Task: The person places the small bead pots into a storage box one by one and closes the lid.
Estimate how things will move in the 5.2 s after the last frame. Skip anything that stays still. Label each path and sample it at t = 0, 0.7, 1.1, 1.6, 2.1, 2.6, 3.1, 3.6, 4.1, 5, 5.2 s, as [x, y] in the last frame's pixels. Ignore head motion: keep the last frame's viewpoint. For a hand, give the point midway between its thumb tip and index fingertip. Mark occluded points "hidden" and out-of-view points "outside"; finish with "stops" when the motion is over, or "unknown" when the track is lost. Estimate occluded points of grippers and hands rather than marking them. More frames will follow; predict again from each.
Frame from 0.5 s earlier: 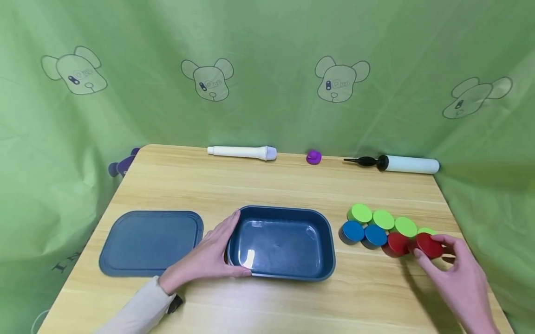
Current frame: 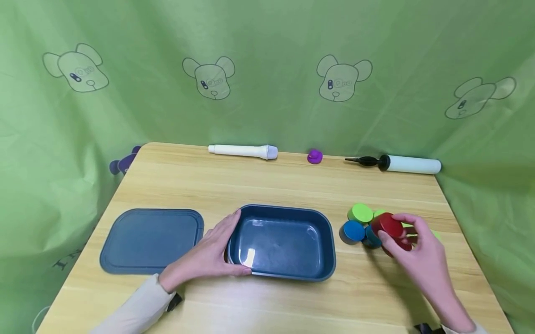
red-lidded bead pot: [386, 226] [324, 217] [290, 221] [261, 223] [251, 225] stops
right hand: [398, 224] [335, 217] [301, 222] [273, 225] [263, 227] [264, 224] [276, 221] [304, 220] [336, 219] [394, 231] [401, 235]

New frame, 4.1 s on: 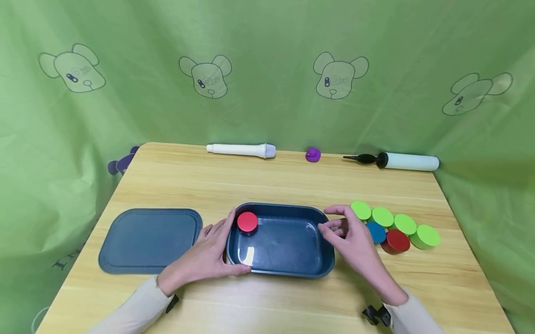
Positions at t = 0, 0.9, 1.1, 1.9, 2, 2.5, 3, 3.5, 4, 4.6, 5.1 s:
red-lidded bead pot: [396, 242] [396, 242] [396, 242] [397, 242] [397, 242] [399, 243] [403, 240] [398, 232] [372, 224] [332, 216] [308, 216]
right hand: [334, 217] [392, 228] [399, 232] [408, 240] [407, 239] [410, 240] [415, 238] [409, 232] [383, 223] [344, 215] [320, 217]

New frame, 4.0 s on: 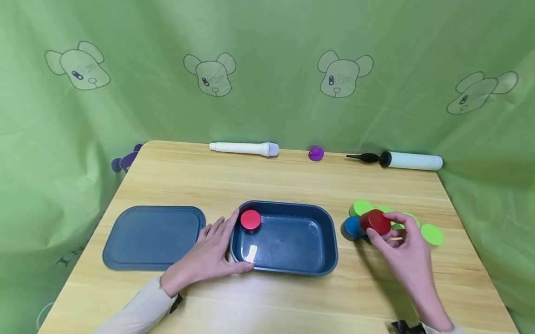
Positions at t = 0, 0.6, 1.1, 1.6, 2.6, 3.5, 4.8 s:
red-lidded bead pot: [376, 223] [336, 214] [312, 214] [286, 220] [271, 221] stops
right hand: [387, 222] [347, 214] [323, 215] [299, 220] [288, 225] [316, 215] [389, 227]

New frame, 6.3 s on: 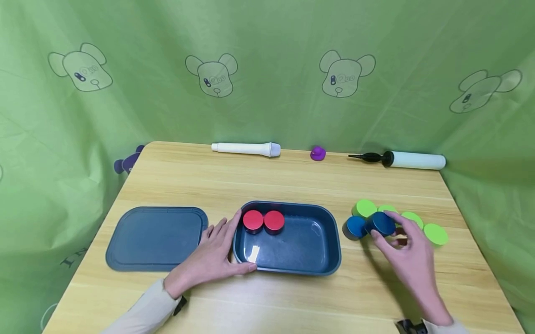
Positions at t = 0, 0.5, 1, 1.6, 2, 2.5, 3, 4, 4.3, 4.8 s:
blue-lidded bead pot: [380, 225] [357, 219] [329, 218] [309, 218] [298, 222] stops
right hand: [389, 221] [367, 216] [338, 216] [320, 217] [310, 222] [308, 225] [310, 223] [348, 213] [363, 217] [368, 225]

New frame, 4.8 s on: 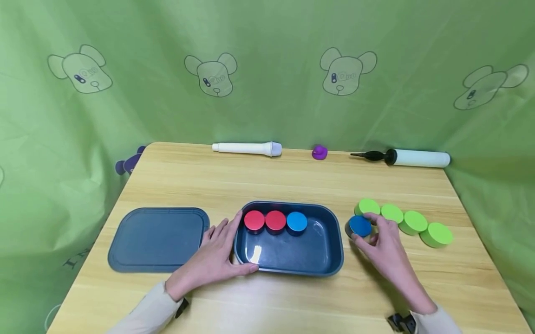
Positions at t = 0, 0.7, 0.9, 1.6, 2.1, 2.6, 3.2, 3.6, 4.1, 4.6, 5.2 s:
blue-lidded bead pot: [359, 227] [359, 229] [360, 228] [351, 218] [328, 221] [319, 228] stops
right hand: [370, 225] [368, 226] [370, 226] [361, 219] [340, 223] [331, 231] [329, 231] [333, 228] [345, 220] [383, 218] [436, 221]

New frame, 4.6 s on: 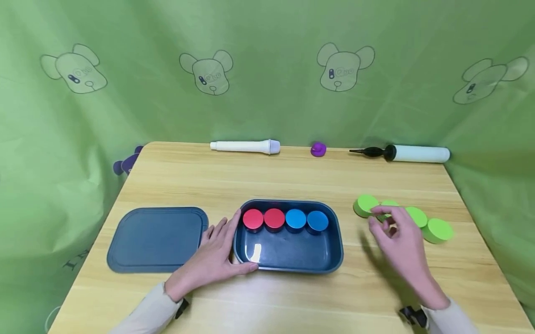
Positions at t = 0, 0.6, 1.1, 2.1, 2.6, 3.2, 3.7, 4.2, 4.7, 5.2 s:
green-lidded bead pot: [437, 231] [437, 231] [437, 231] [443, 230] [428, 224] [383, 220] [340, 223] [303, 231] [274, 241] [259, 246]
right hand: [382, 215] [436, 218] [445, 222] [449, 224] [434, 221] [392, 216] [349, 219] [313, 229] [285, 238] [273, 243]

